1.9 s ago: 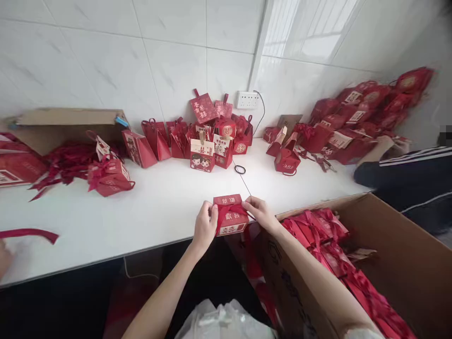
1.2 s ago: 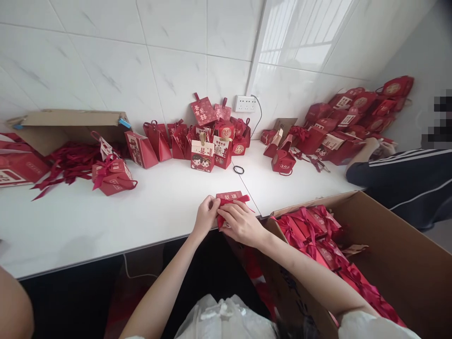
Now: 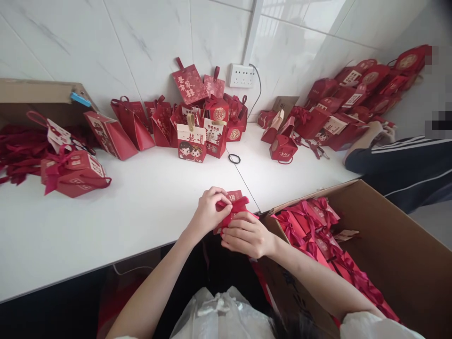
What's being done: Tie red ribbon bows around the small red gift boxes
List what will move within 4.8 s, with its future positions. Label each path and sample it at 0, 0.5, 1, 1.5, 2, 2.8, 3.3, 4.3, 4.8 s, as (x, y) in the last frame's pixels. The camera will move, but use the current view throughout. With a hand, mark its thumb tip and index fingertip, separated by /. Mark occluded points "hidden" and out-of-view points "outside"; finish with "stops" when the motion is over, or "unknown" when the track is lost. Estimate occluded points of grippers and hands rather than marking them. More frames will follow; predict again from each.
right hand: (227, 241)/(224, 243) (245, 209)/(253, 219) (244, 214)/(253, 221) (248, 223)/(249, 219) (252, 233)/(246, 235) (249, 237)/(245, 235) (249, 232)/(245, 234) (227, 230)/(221, 230) (219, 236)/(216, 237)

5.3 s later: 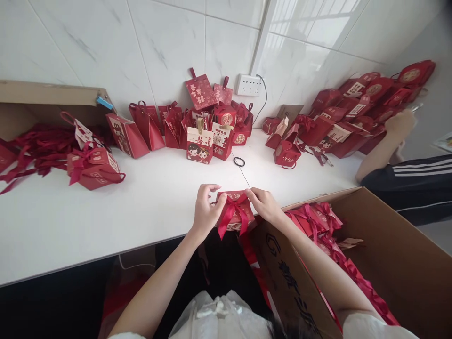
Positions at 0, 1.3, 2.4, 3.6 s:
red gift box with ribbon bow: (234, 211) (232, 209) (236, 210) (396, 246)
left hand: (225, 192)/(221, 188) (220, 199)/(218, 200) (220, 197)/(221, 197) (286, 254)/(301, 241)
right hand: (245, 188)/(256, 202) (229, 238)/(230, 210) (245, 231)/(245, 182) outside/(362, 239)

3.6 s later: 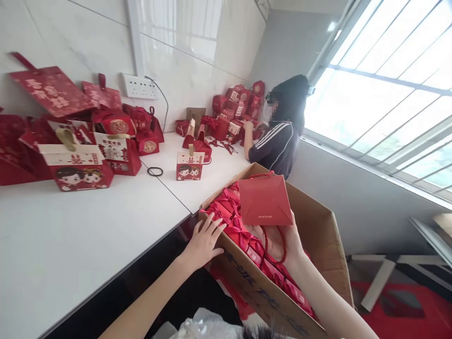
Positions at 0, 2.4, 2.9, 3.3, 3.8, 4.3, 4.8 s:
red gift box with ribbon bow: (264, 200) (249, 230) hidden hidden hidden hidden hidden
red gift box with ribbon bow: hidden hidden hidden outside (119, 238) (139, 233) (136, 233)
right hand: (286, 205)/(251, 204) (254, 224)/(254, 214) unknown

